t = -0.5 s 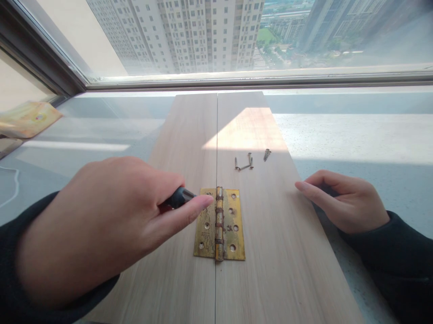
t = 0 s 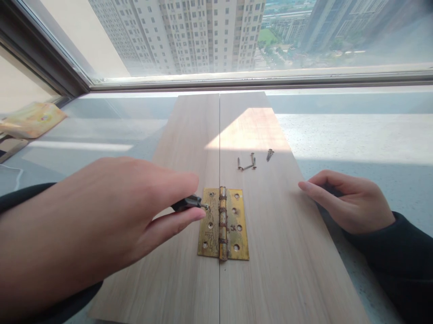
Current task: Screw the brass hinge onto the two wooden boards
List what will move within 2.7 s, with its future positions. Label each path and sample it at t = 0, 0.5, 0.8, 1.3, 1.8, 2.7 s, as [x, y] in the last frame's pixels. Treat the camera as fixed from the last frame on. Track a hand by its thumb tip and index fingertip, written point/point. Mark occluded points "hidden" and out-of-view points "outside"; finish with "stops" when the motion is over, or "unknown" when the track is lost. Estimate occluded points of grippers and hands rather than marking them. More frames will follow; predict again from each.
black-handled screwdriver: [188, 203] [187, 193] [192, 193] [187, 200] [188, 198] [190, 195]
left hand: [198, 210]/[169, 211] [212, 192]/[161, 206] [214, 199]/[173, 203] [207, 210]/[177, 206] unknown

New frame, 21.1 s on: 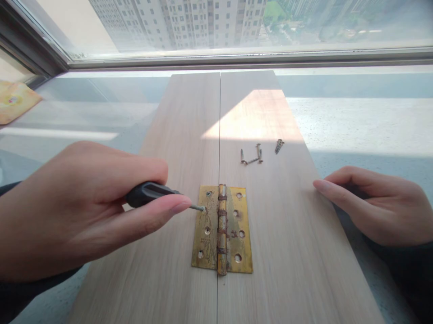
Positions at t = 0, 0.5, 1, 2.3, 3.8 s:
black-handled screwdriver: [156, 193] [153, 199] [150, 204] [133, 171] [117, 179]
small metal screw: [252, 161] [252, 161] [252, 161] [252, 161] [181, 238]
right hand: [315, 182]/[321, 193] [315, 182]/[322, 195] [315, 182]/[324, 195] [288, 171]/[291, 168] [206, 229]/[184, 235]

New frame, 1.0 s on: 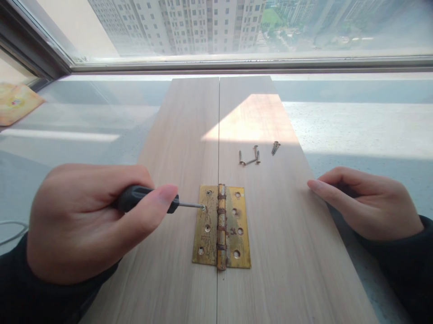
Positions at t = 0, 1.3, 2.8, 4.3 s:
black-handled screwdriver: [156, 200] [139, 170] [125, 177] [130, 178]
small metal screw: [250, 162] [250, 162] [190, 231] [193, 234]
left hand: [173, 184]/[141, 211] [118, 148]/[124, 188] [125, 152]/[112, 193] [132, 154]/[115, 194]
right hand: [309, 182]/[318, 194] [284, 171]/[286, 169] [207, 226]/[186, 231] [201, 234]/[187, 229]

